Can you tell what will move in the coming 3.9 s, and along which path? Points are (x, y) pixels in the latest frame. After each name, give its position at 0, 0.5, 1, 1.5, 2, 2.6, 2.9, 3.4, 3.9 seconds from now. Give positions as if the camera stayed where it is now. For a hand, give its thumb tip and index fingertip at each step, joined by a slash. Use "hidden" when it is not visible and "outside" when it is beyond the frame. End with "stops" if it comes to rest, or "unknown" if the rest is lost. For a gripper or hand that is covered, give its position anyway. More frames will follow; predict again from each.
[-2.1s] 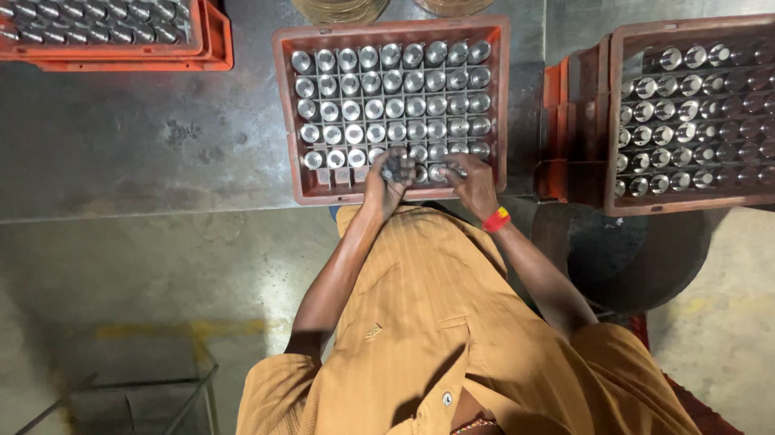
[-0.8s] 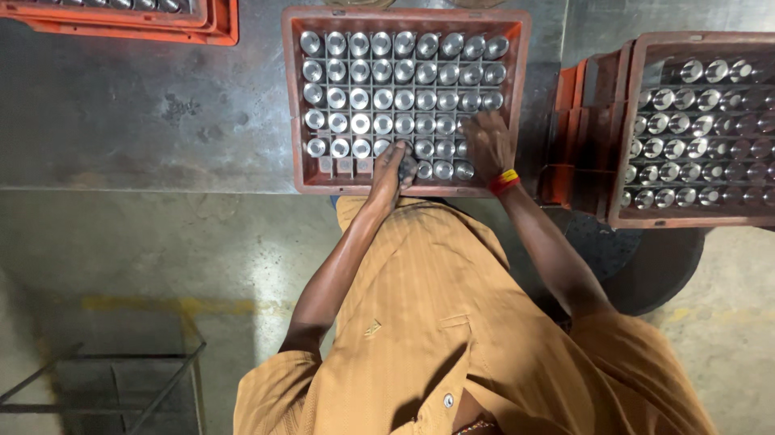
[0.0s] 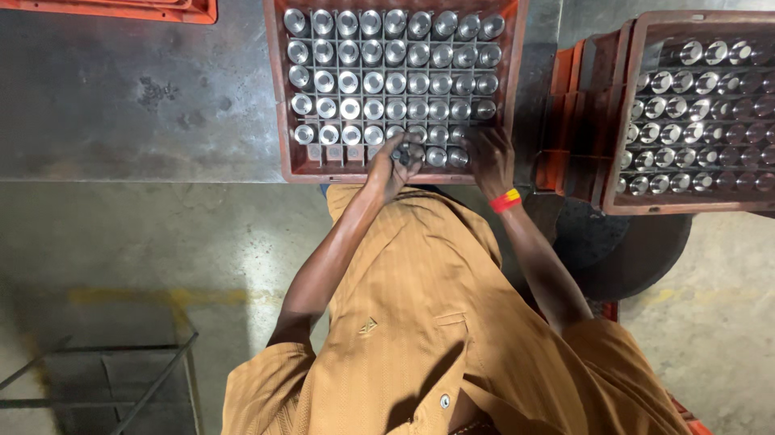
handful of small dark plastic caps: (404, 155) (414, 159) (422, 159) (415, 159) (426, 160) (419, 160) (426, 163) (404, 155) (427, 166)
left hand: (400, 134)/(416, 139) (416, 142)/(424, 133) (427, 143)/(436, 146) (417, 139)/(422, 140) (426, 145)/(438, 140) (423, 142)/(439, 142) (431, 143)/(440, 147) (397, 135)/(411, 149) (434, 146)/(440, 149)
right hand: (466, 141)/(466, 133) (462, 144)/(470, 129) (466, 157)/(468, 149) (459, 163)/(465, 155) (478, 142)/(478, 133) (482, 143)/(487, 127) (474, 161)/(475, 151) (481, 159)/(481, 159) (454, 158)/(454, 145)

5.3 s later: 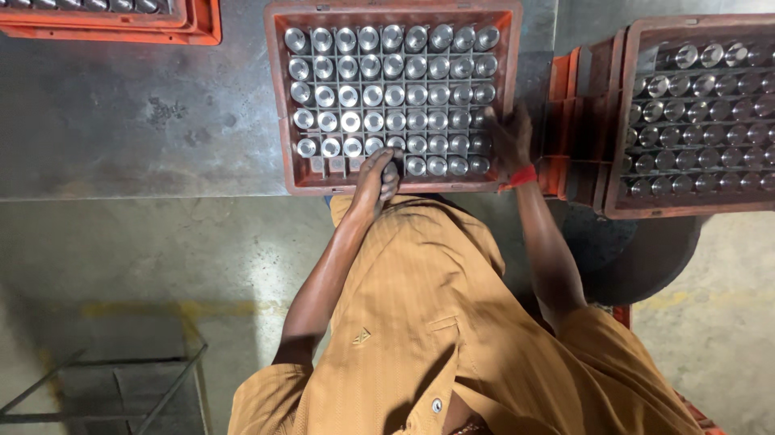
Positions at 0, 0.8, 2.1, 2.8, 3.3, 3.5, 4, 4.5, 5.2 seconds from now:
pale cylindrical tapping tool: hidden hidden (391, 62) (459, 145) (492, 160) (488, 153) (502, 155) (494, 143) (504, 107)
handful of small dark plastic caps: (390, 175) (380, 145) hidden hidden hidden hidden hidden hidden hidden
left hand: (389, 154)/(398, 157) (379, 116)/(391, 120) (406, 75)/(380, 51) (443, 174)/(440, 143) (297, 89)/(271, 93) (300, 86)/(289, 98) stops
right hand: (487, 111)/(497, 109) (504, 105)/(509, 100) (508, 113)/(535, 97) (466, 150)/(496, 109) (485, 166)/(506, 153) (477, 164)/(487, 155) (519, 155)/(512, 139) (489, 142)/(507, 121) (497, 107)/(522, 80)

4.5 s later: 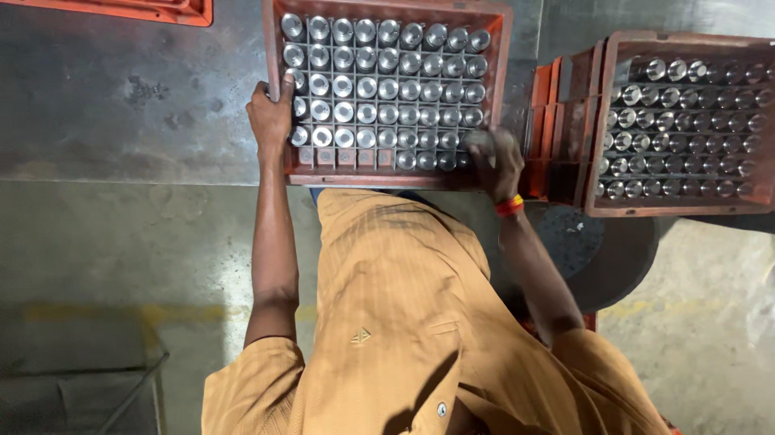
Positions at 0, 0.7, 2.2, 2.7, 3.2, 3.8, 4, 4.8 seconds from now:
pale cylindrical tapping tool: (481, 143) (491, 108) (495, 98) (472, 57) (492, 23) (473, 19) (465, 9) (457, 59)
right hand: (475, 142)/(493, 121) (484, 108)/(509, 82) (494, 103)/(520, 80) (455, 63)/(465, 27) (487, 14)/outside (466, 17)/outside (452, 7)/outside (451, 60)/(468, 24)

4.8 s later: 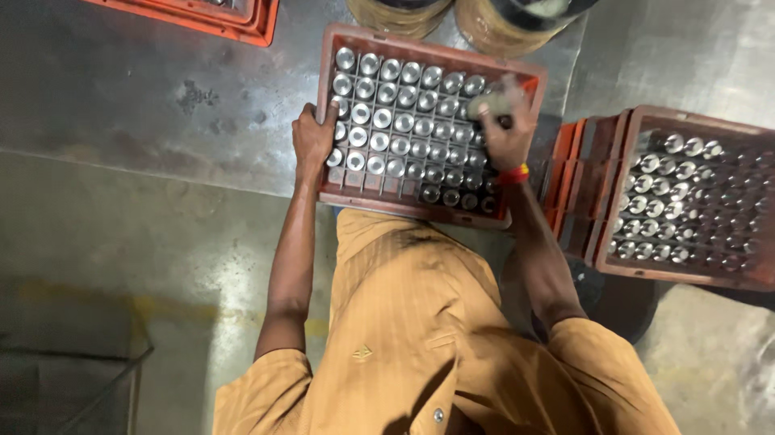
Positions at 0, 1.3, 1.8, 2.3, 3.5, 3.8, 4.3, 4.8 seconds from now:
pale cylindrical tapping tool: (489, 106) (448, 178) (458, 187) (468, 185) (420, 137) (419, 147) (445, 140) (446, 124)
left hand: (337, 103)/(318, 111) (336, 98)/(317, 106) (338, 97)/(321, 106) (341, 98)/(324, 107) (327, 139)/(311, 132) (340, 147)/(319, 135) (349, 150)/(321, 124) (336, 147)/(312, 126)
right hand: (484, 106)/(505, 77) (463, 170)/(479, 158) (454, 194)/(477, 179) (460, 188)/(477, 173) (410, 142)/(421, 113) (410, 146)/(421, 132) (437, 149)/(464, 134) (440, 126)/(460, 100)

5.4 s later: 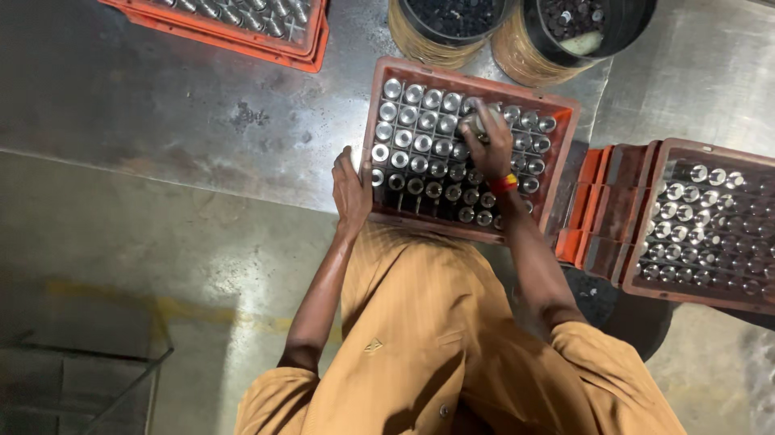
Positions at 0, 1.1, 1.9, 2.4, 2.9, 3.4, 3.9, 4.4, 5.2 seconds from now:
pale cylindrical tapping tool: (477, 124) (502, 119) (459, 83) (421, 108) (451, 116) (445, 138) (437, 165) (440, 184) (435, 182)
left hand: (367, 163)/(349, 146) (369, 165)/(351, 148) (378, 165)/(361, 147) (382, 165)/(368, 148) stops
right hand: (470, 119)/(487, 92) (494, 118)/(520, 98) (444, 81)/(462, 56) (413, 103)/(416, 98) (437, 119)/(459, 100) (436, 143)/(454, 122) (433, 164)/(448, 141) (431, 189)/(454, 170) (427, 186)/(438, 175)

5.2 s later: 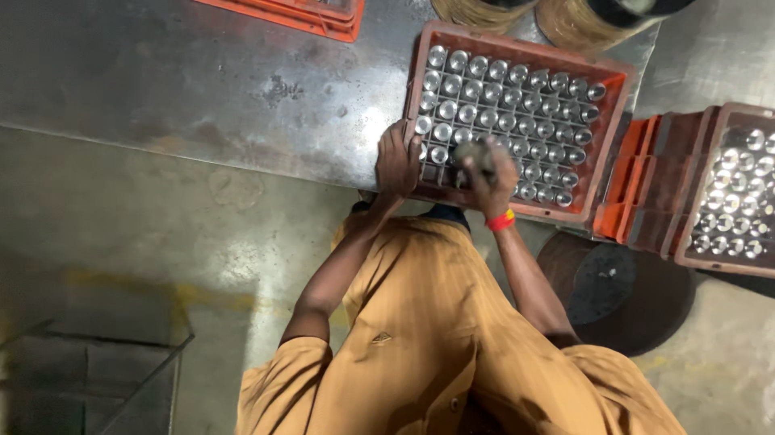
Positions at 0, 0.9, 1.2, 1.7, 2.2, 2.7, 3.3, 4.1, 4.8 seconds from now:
pale cylindrical tapping tool: (475, 156) (489, 164) (435, 146) (455, 102) (466, 80) (458, 69) (460, 41) (474, 53) (492, 115)
left hand: (416, 138)/(402, 120) (392, 129)/(389, 126) (396, 130)/(389, 125) (402, 133)/(393, 125) (404, 134)/(396, 125) (406, 134)/(396, 125) (406, 134)/(396, 126) (403, 135)/(392, 125) (381, 143)/(369, 134)
right hand: (465, 160)/(478, 149) (479, 166)/(502, 149) (424, 155)/(429, 141) (450, 105)/(471, 80) (454, 81)/(477, 51) (440, 63)/(460, 29) (442, 29)/outside (457, 52)/(478, 14) (482, 121)/(503, 94)

